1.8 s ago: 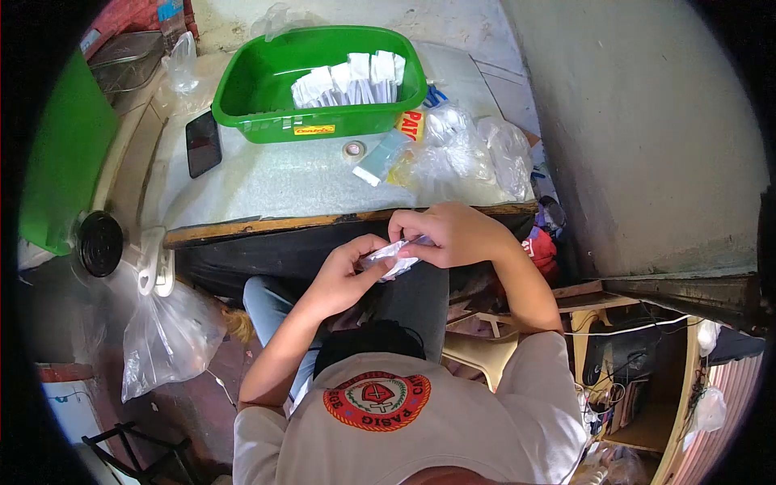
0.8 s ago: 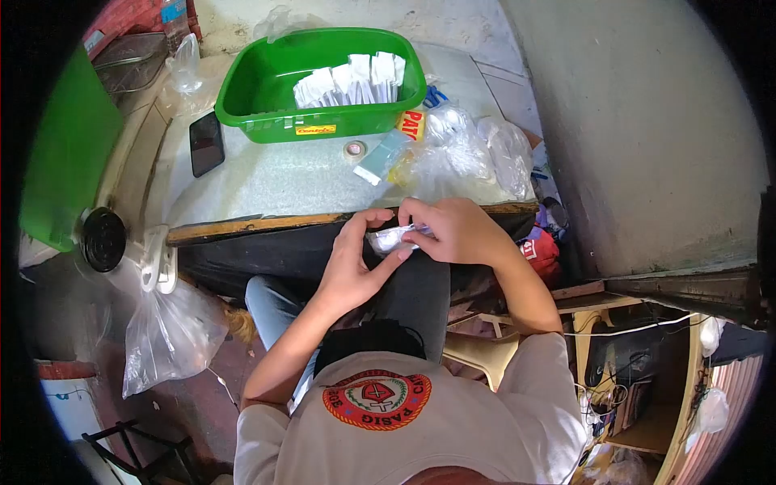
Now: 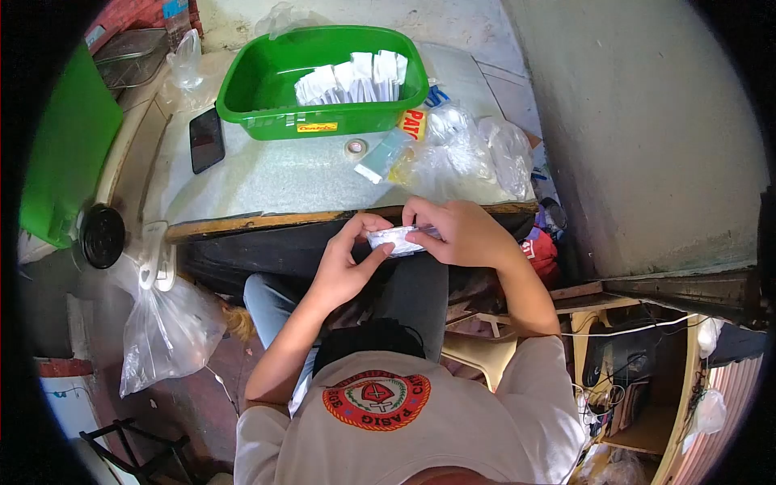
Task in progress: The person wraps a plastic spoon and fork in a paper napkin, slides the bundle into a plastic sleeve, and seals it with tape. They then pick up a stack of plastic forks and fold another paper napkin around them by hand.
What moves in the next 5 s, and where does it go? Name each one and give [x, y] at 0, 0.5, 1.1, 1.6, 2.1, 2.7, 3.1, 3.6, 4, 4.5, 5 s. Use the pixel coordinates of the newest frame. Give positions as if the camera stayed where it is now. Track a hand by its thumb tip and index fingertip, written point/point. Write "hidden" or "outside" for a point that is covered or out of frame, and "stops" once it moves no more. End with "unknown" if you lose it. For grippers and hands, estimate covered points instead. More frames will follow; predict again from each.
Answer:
wrapped cutlery packet: [398, 240] [399, 257] [369, 271] [376, 236] [380, 44] [369, 74] stops
left hand: [389, 248]/[385, 228] [389, 266]/[386, 238] [366, 262]/[364, 254] [392, 238]/[392, 235] [399, 38]/[378, 41] [367, 202]/[363, 193] [327, 249]/[323, 243] [326, 279]/[324, 273] [322, 296]/[319, 289] stops
right hand: [413, 238]/[415, 222] [419, 273]/[404, 241] [403, 288]/[399, 288] [398, 276]/[388, 275] [424, 292]/[419, 286] [496, 146]/[500, 139] [496, 151]/[501, 146] [492, 155]/[505, 147] [490, 155]/[501, 146] [497, 151]/[497, 146] [499, 164]/[505, 161]

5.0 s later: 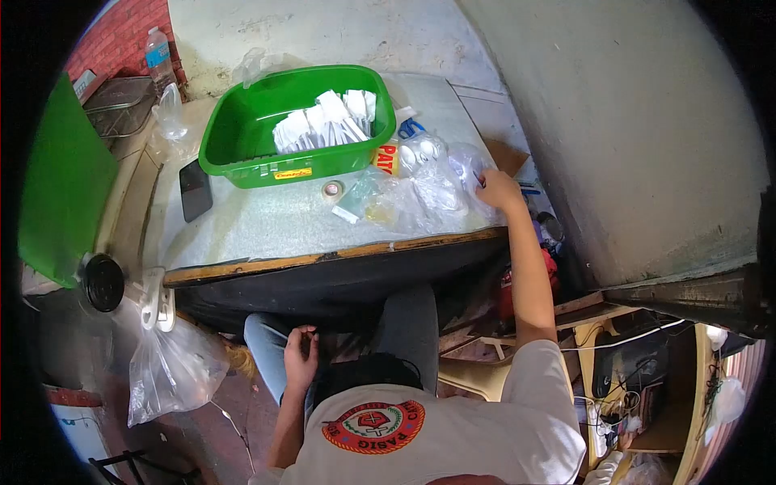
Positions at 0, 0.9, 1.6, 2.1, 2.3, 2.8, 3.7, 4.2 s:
stack of white plastic forks: hidden hidden [483, 177] [536, 158] [346, 270] [291, 300] [312, 318] [326, 322]
left hand: [314, 338]/[311, 332] [309, 342]/[306, 335] [307, 345]/[305, 338] [333, 340]/[330, 324] [358, 327]/[344, 288] [297, 298]/[309, 308] [319, 325]/[331, 326] [332, 327]/[344, 329]
right hand: [477, 189]/[483, 185] [487, 173]/[491, 170] [498, 189]/[501, 181] [512, 169]/[509, 163] [378, 293]/[369, 278] [457, 215]/[457, 211] [492, 181]/[496, 171] [482, 189]/[488, 187]

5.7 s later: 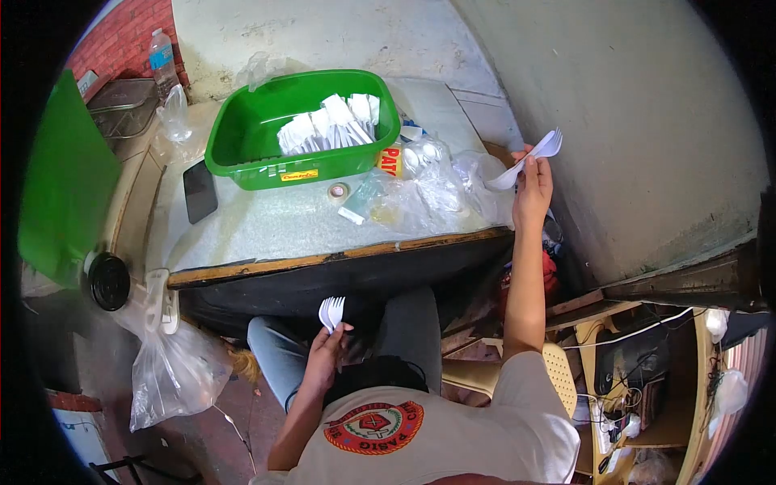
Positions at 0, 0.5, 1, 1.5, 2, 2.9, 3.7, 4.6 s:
stack of white plastic forks: [332, 319] [364, 273] [364, 267] [349, 269] [357, 270] [309, 310] [311, 317] [318, 317]
left hand: [338, 326]/[349, 329] [371, 279]/[390, 280] [370, 279]/[383, 266] [355, 276]/[366, 278] [360, 282]/[366, 260] [316, 316]/[323, 321] [317, 325]/[326, 332] [323, 325]/[331, 331]
right hand: [531, 157]/[525, 147] [433, 264]/[429, 259] [386, 313]/[382, 304] [399, 288]/[394, 263] [372, 301]/[376, 267] [486, 199]/[489, 193] [491, 182]/[498, 178] [493, 194]/[498, 182]

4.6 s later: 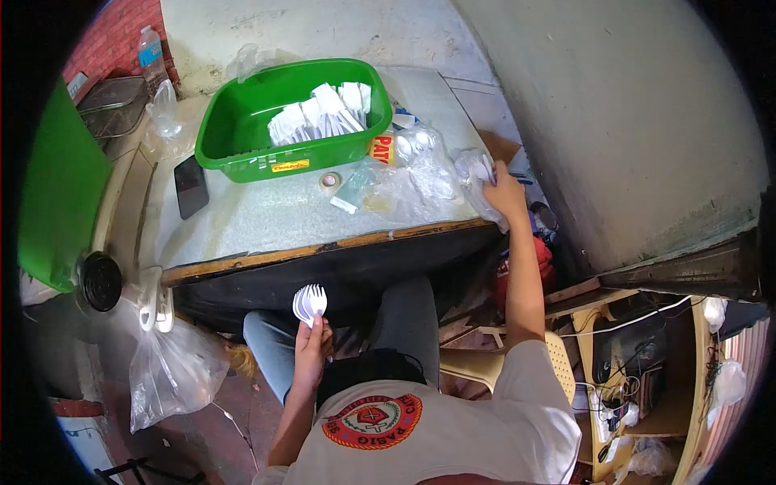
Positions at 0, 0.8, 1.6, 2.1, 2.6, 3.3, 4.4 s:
stack of white plastic forks: [312, 309] [310, 312] [310, 313] [335, 266] [365, 271] [356, 274] [342, 273]
clear plastic bag of forks: [478, 183] [481, 179] [478, 167] [482, 175] stops
left hand: [317, 317]/[326, 323] [316, 320]/[323, 326] [316, 319]/[323, 324] [342, 275]/[355, 278] [380, 283]/[377, 263] [368, 285]/[367, 275] [341, 285]/[365, 280]
right hand: [488, 181]/[493, 168] [491, 174]/[474, 145] [516, 142]/[521, 128] [446, 223]/[430, 207] [375, 265]/[372, 246] [391, 264]/[385, 247] [356, 332]/[360, 310]

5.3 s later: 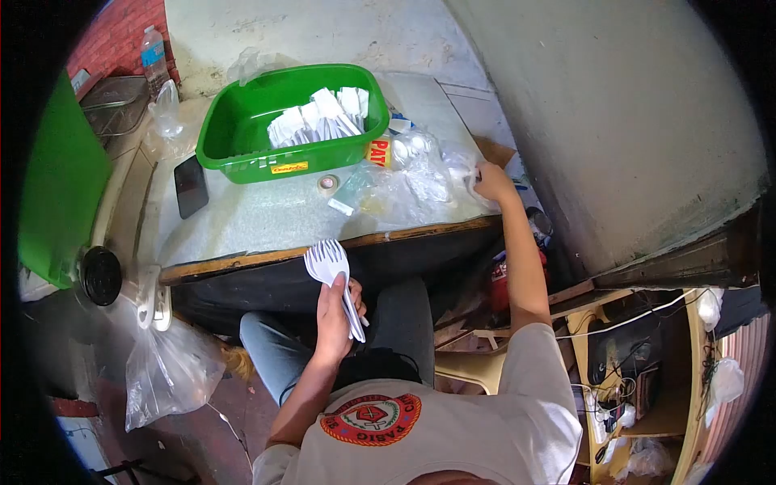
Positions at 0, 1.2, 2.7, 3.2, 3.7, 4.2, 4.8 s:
left hand: [339, 276]/[348, 284] [343, 279]/[350, 284] [345, 278]/[352, 286] [346, 277]/[352, 285] [345, 278]/[353, 282] [345, 279]/[351, 286] [352, 274]/[360, 272]
right hand: [475, 184]/[478, 177] [475, 173]/[485, 159] [484, 195]/[487, 189] [481, 198]/[486, 198] [482, 185]/[488, 181] [484, 171]/[486, 168] [388, 297]/[394, 295]

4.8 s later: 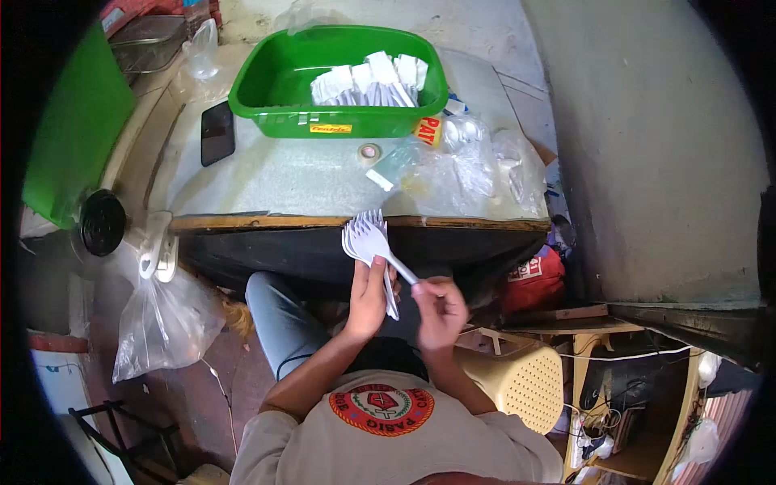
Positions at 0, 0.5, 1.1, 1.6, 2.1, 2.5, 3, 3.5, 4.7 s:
stack of white plastic forks: [369, 246] [350, 252] [392, 264] [399, 276] [398, 277] [401, 279] [396, 276] [417, 284] [455, 368]
left hand: [383, 257]/[391, 256] [363, 264]/[365, 256] [393, 293]/[386, 263] [382, 299]/[392, 274] [379, 296]/[388, 278] [382, 298]/[389, 278] [379, 296]/[384, 273] [400, 299]/[411, 313] [444, 379]/[459, 354]
right hand: [416, 289]/[424, 288] [380, 301]/[376, 274] [378, 288]/[376, 254] [383, 290]/[375, 271] [384, 290]/[376, 272] [393, 293]/[379, 274] [381, 293]/[376, 270] [403, 304]/[387, 266] [456, 381]/[465, 371]

